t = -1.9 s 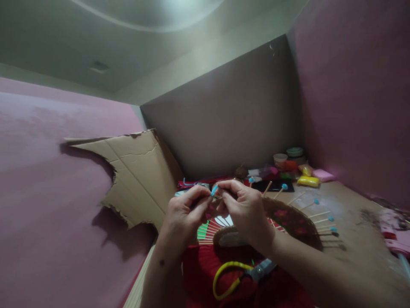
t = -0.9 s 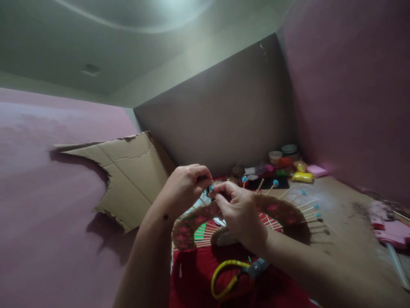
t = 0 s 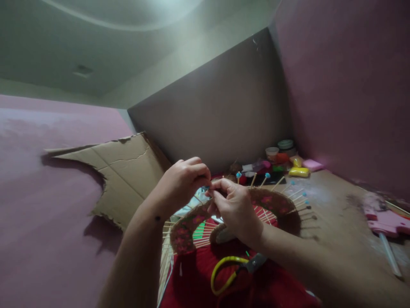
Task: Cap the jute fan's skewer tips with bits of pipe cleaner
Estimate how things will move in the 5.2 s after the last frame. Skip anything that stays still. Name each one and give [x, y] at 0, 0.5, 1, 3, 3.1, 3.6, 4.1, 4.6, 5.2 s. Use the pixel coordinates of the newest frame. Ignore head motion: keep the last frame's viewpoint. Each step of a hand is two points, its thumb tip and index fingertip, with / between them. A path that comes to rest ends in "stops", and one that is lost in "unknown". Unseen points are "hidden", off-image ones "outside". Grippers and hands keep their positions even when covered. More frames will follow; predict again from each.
jute fan with painted flowers and skewers: [236, 218] [234, 221] [230, 224] [218, 214] [218, 213] [219, 210] stops
scissors with yellow and orange handles: [245, 267] [245, 267] [245, 267] [200, 253] [198, 242] [207, 209] [209, 201] [207, 199] [214, 232]
light blue pipe cleaner: [206, 188] [204, 189] [201, 192] [198, 174] [199, 173] [199, 170] [196, 172] [196, 171] hidden
left hand: [209, 178]/[207, 185] [203, 187]/[200, 191] [199, 190]/[199, 195] [205, 273]/[203, 274] [204, 260]/[203, 255] [208, 230]/[207, 230] [213, 216]/[210, 221] [211, 206]/[212, 216] [217, 245]/[212, 251]
right hand: [212, 191]/[207, 193] [211, 194]/[206, 195] [203, 192]/[200, 195] [207, 176]/[207, 177] [206, 174]/[207, 176] [206, 172]/[207, 174] [204, 174]/[206, 176] [204, 172]/[206, 176] [206, 171]/[207, 171]

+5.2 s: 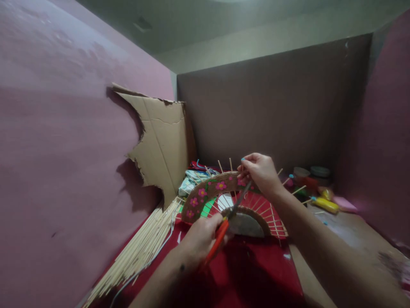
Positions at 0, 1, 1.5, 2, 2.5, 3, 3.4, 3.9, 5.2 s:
jute fan with painted flowers and skewers: [241, 202] [245, 193] [247, 195] [240, 204] [239, 210] [244, 209] [246, 208] [250, 212] [254, 212]
scissors with yellow and orange handles: [227, 220] [223, 252] stops
light blue pipe cleaner: hidden hidden hidden hidden [166, 177] [217, 178] [225, 175] [225, 173] hidden
left hand: [229, 232]/[222, 236] [185, 188]/[185, 190] unknown
right hand: [241, 161]/[242, 162] [260, 149]/[260, 151] [260, 146]/[262, 151] [265, 159]/[265, 162] [252, 166]/[254, 170] [253, 174]/[254, 165] [254, 174]/[253, 164] [237, 178]/[225, 172] [226, 180]/[216, 171]

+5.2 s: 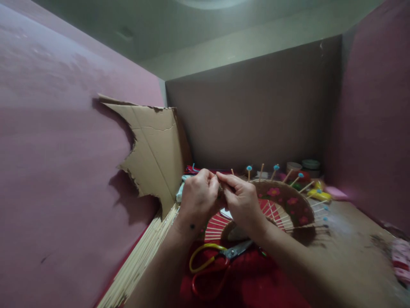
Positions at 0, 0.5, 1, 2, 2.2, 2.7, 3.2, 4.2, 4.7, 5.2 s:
light blue pipe cleaner: hidden [217, 177] [219, 176] hidden hidden [219, 184] [220, 185] [217, 180] stops
left hand: [213, 178]/[215, 185] [215, 178]/[217, 184] [218, 178]/[220, 184] [219, 181]/[223, 186] [218, 181]/[222, 185] [216, 181]/[220, 185] [216, 182]/[220, 187] [214, 186]/[212, 189] [222, 171]/[220, 176] [219, 183]/[213, 190]
right hand: [223, 182]/[212, 174] [223, 178]/[216, 176] [222, 174]/[216, 176] [220, 175]/[217, 181] [222, 176]/[217, 181] [221, 178]/[216, 182] [223, 180]/[217, 183] [222, 180]/[217, 182] [225, 181]/[220, 186] [224, 181]/[219, 187]

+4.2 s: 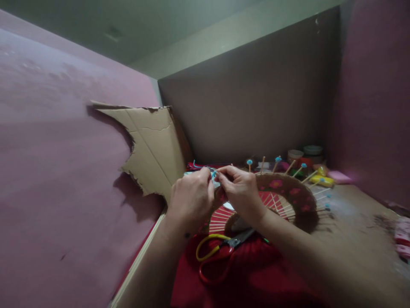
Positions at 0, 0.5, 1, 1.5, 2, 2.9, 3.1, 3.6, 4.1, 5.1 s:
jute fan with painted flowers and skewers: [255, 204] [256, 203] [256, 204] [257, 202] [259, 202] [260, 204] [258, 204] [253, 204] [248, 206] [236, 208]
scissors with yellow and orange handles: [230, 243] [230, 243] [230, 243] [230, 243] [230, 243] [230, 243] [230, 243] [230, 243] [230, 243] [210, 260]
light blue pipe cleaner: [213, 174] [217, 172] [216, 173] [216, 173] [219, 172] [216, 174] [215, 173] [215, 176] [199, 176] [212, 174]
left hand: [210, 180]/[209, 183] [217, 164]/[216, 169] [214, 177]/[210, 184] [216, 179]/[211, 184] [218, 170]/[217, 173] [216, 172]/[215, 177] [217, 173]/[217, 177] [215, 176]/[216, 178] [196, 191]/[203, 190] [196, 277]/[201, 265]

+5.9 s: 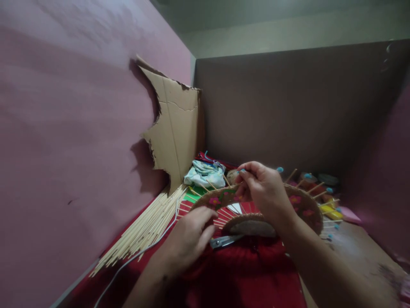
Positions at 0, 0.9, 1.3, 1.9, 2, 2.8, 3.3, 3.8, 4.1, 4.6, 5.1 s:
jute fan with painted flowers and skewers: [251, 210] [256, 211] [256, 211] [260, 213] [261, 213] [265, 212] stops
left hand: [212, 224]/[218, 226] [237, 175]/[243, 178] [241, 175]/[243, 178] [239, 172]/[236, 175] [238, 172]/[234, 174] [240, 175]/[236, 178] [244, 175]/[240, 179] [239, 175]/[242, 179] [239, 174]/[241, 179] [241, 176]/[239, 182] [241, 174]/[237, 182]
right hand: [240, 171]/[236, 172] [246, 173]/[238, 174] [245, 174]/[238, 174] [244, 177]/[236, 179] [244, 177]/[237, 181] [245, 179]/[237, 182] [248, 180]/[237, 178] [245, 179]/[238, 177] [245, 179]/[237, 175] [246, 175]/[241, 182] [247, 177]/[239, 180]

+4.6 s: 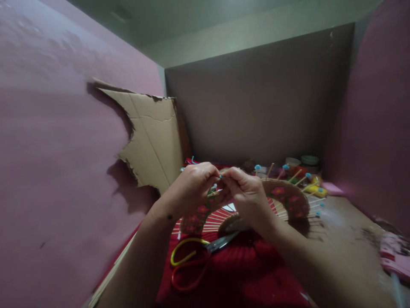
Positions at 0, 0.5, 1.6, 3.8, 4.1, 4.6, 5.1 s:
jute fan with painted flowers and skewers: [244, 209] [243, 209] [244, 210] [241, 195] stops
light blue pipe cleaner: [220, 177] [219, 178] [223, 177] [216, 158] stops
left hand: [218, 179]/[218, 184] [217, 177]/[216, 185] [213, 180]/[214, 183] [203, 180]/[199, 173] [203, 179]/[202, 180] [202, 180]/[203, 179] [200, 177]/[200, 175]
right hand: [222, 177]/[219, 185] [222, 179]/[217, 183] [224, 181]/[219, 172] [249, 245]/[240, 244] [248, 243]/[241, 248] stops

